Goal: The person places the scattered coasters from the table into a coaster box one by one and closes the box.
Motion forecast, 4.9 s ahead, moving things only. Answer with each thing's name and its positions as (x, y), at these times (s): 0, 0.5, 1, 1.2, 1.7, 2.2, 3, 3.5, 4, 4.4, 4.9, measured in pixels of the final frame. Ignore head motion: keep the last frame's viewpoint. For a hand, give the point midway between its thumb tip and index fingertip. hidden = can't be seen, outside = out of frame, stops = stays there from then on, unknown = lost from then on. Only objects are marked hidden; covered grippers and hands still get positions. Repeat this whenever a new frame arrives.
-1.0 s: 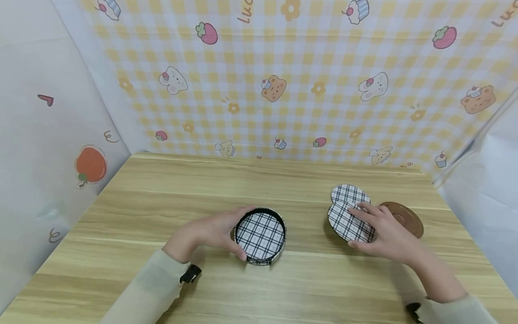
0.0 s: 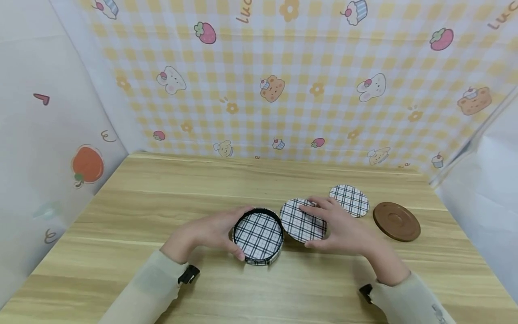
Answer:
white plaid coaster: (303, 221) (278, 228) (262, 233) stops
right hand: (300, 226) (275, 234) (259, 241) (256, 241) (255, 241) (260, 239) (315, 221) (340, 207) (345, 203) (346, 206) (343, 207)

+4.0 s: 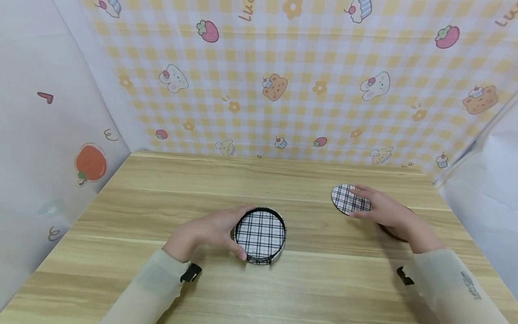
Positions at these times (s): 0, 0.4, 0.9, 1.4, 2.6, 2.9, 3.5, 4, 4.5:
white plaid coaster: (351, 200) (352, 201) (350, 200) (349, 200) (344, 205) (340, 205) (330, 203) (316, 203) (303, 209)
right hand: (348, 202) (349, 205) (346, 207) (345, 204) (341, 210) (338, 210) (327, 210) (313, 210) (302, 216)

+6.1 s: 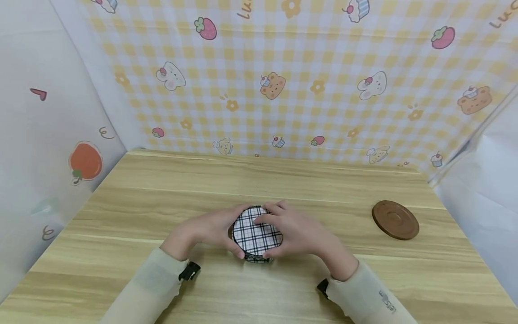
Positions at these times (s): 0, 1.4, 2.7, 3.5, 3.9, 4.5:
right hand: (256, 241) (262, 239) (358, 215) (389, 219) stops

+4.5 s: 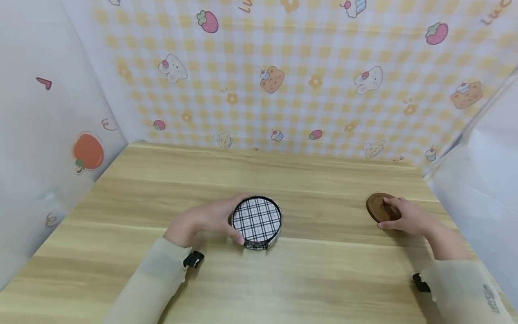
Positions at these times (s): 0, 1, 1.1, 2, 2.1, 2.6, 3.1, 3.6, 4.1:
round brown wooden lid: (386, 210) (379, 211) (377, 210) (349, 203) (346, 202) (326, 202) (300, 204) (271, 211) (257, 218)
right hand: (382, 213) (374, 215) (372, 215) (343, 207) (340, 206) (321, 206) (294, 208) (266, 218) (252, 226)

